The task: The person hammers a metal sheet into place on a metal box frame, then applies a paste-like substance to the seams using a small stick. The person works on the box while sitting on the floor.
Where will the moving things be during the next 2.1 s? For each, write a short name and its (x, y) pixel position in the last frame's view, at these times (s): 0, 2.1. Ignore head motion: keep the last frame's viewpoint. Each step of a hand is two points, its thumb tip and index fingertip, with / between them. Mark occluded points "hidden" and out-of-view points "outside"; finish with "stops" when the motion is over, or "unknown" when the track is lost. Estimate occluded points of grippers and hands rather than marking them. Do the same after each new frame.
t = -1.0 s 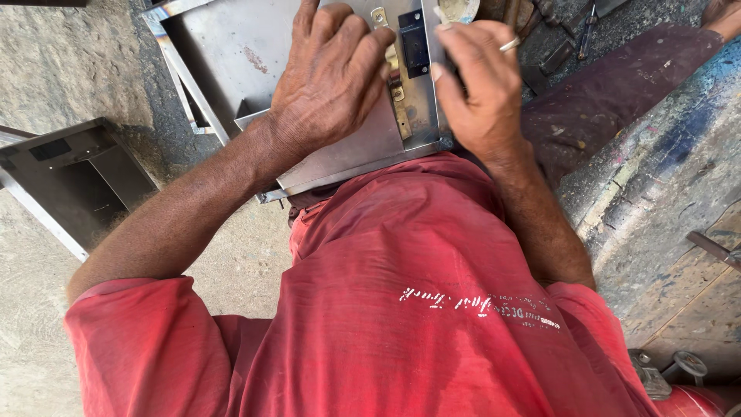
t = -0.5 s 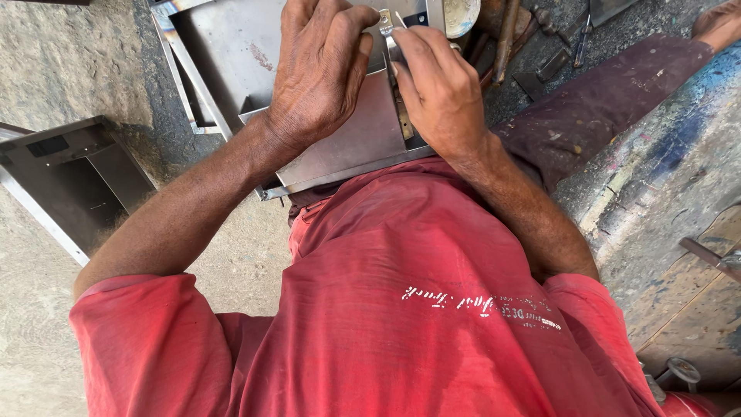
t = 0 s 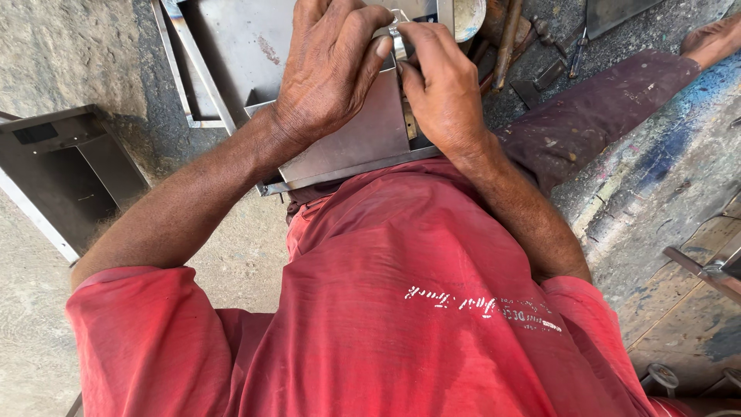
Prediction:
silver metal box frame: (301, 81) (296, 98)
left hand: (380, 43)/(379, 20) (392, 91)/(374, 52)
right hand: (403, 65)/(403, 23) (552, 25)/(550, 42)

